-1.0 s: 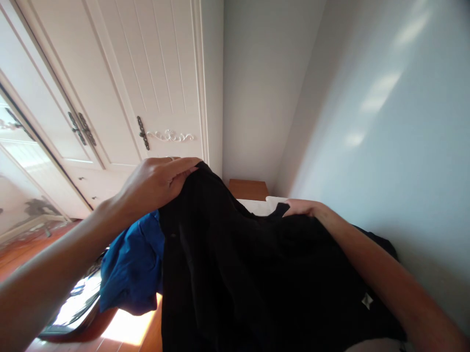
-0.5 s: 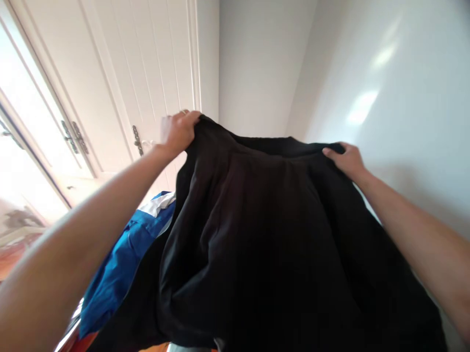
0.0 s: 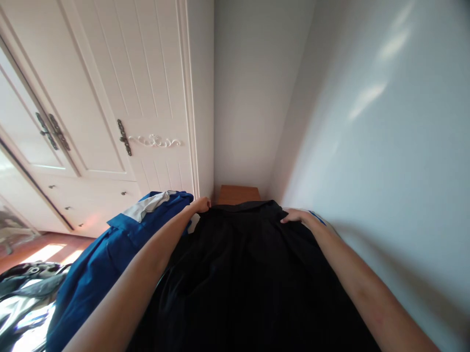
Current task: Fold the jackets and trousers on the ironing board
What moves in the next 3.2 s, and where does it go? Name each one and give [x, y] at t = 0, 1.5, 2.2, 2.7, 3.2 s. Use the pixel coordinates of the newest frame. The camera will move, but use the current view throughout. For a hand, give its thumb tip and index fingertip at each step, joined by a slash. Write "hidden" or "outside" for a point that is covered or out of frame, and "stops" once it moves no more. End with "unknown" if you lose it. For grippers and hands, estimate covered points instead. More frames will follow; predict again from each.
black hooded jacket: [246, 279] [246, 283] [254, 299] [257, 309] [258, 292]
left hand: [215, 207]/[210, 209] [211, 221]/[214, 224] unknown
right hand: [282, 221]/[279, 216] [256, 211]/[245, 205] [279, 282]/[273, 285] [291, 233]/[278, 216] [313, 213]/[308, 208]

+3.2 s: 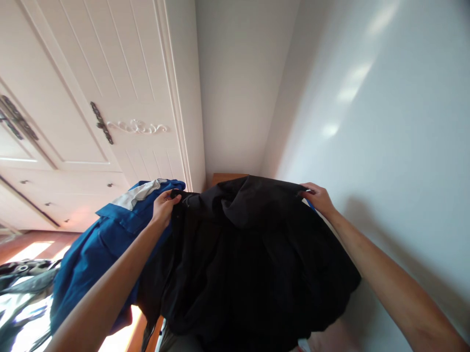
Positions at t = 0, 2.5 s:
black hooded jacket: [250, 262] [242, 282]
left hand: [183, 196]/[180, 190] [168, 224]/[171, 214]
right hand: [298, 191]/[295, 187] [294, 199]/[294, 205]

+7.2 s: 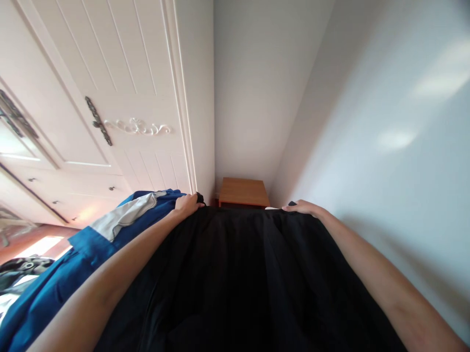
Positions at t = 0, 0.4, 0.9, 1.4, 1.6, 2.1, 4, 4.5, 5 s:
black hooded jacket: [246, 282] [245, 283] [245, 280] [246, 282] [244, 282] [247, 282] [251, 327] [253, 340] outside
left hand: [204, 204]/[196, 201] [233, 217]/[235, 203] [225, 218]/[223, 219] [226, 208]/[223, 212] [214, 224]/[211, 217] [204, 211]/[202, 211] outside outside outside
right hand: [281, 209]/[289, 212] [260, 214]/[257, 205] [257, 217]/[256, 217] [255, 214]/[256, 218] [266, 212]/[266, 215] [299, 207]/[303, 212] unknown

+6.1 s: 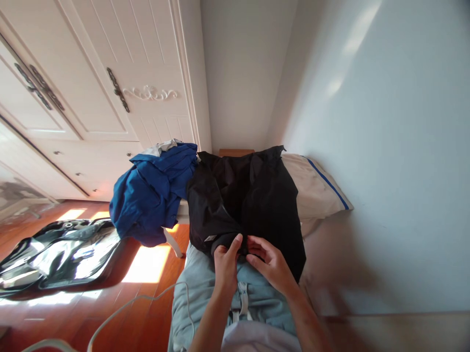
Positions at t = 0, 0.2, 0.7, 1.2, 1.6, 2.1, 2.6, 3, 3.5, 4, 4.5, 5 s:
left hand: [241, 235]/[241, 245] [238, 235]/[239, 241] [229, 235]/[225, 243] [231, 234]/[227, 235] [245, 230]/[244, 240] [251, 237]/[247, 254] [251, 238]/[245, 253] [244, 235]/[245, 239] [242, 234]/[242, 245] [248, 238]/[247, 251] stops
right hand: [248, 255]/[246, 238] [254, 251]/[251, 239] [241, 258]/[240, 257] [243, 227]/[244, 230] [250, 239]/[249, 239] [255, 244]/[254, 252] [251, 232]/[248, 241] [259, 236]/[252, 238] [254, 242]/[251, 237] [251, 242]/[250, 239] [251, 241]/[250, 241] [251, 241]/[250, 243]

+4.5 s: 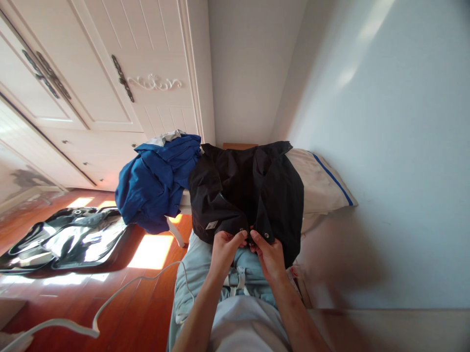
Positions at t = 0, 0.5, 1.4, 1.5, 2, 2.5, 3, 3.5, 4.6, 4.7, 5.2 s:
left hand: [248, 230]/[247, 240] [248, 230]/[247, 242] [249, 234]/[248, 250] [248, 235]/[247, 251] [249, 243]/[243, 256] [240, 229]/[241, 238] [245, 232]/[240, 251] [247, 238]/[242, 246] [240, 235]/[240, 243] [239, 234]/[240, 245] [249, 240]/[250, 245]
right hand: [252, 230]/[251, 230] [252, 231]/[251, 233] [252, 225]/[251, 230] [252, 226]/[251, 231] [250, 228]/[253, 234] [248, 236]/[247, 236] [249, 236]/[250, 244] [248, 232]/[249, 245] [251, 246]/[246, 234] [251, 246]/[246, 234] [251, 236]/[245, 234]

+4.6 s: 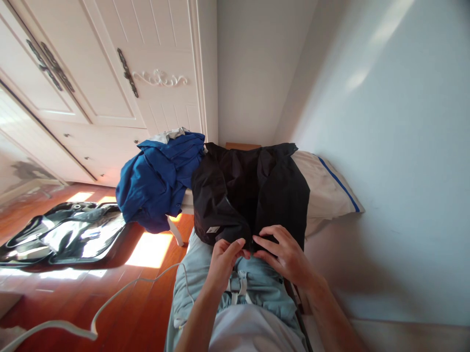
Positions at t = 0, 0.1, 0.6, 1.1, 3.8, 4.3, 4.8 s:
black hooded jacket: [250, 198] [251, 199] [251, 199] [249, 202] [252, 201] [255, 195] [254, 189]
left hand: [246, 239]/[245, 248] [245, 239]/[246, 250] [256, 245]/[255, 251] [252, 253]/[252, 261] unknown
right hand: [257, 252]/[252, 239] [257, 251]/[253, 238] [257, 242]/[251, 239] [256, 225]/[254, 228] [256, 128]/[253, 131] [252, 123]/[251, 125] [249, 126]/[248, 129]

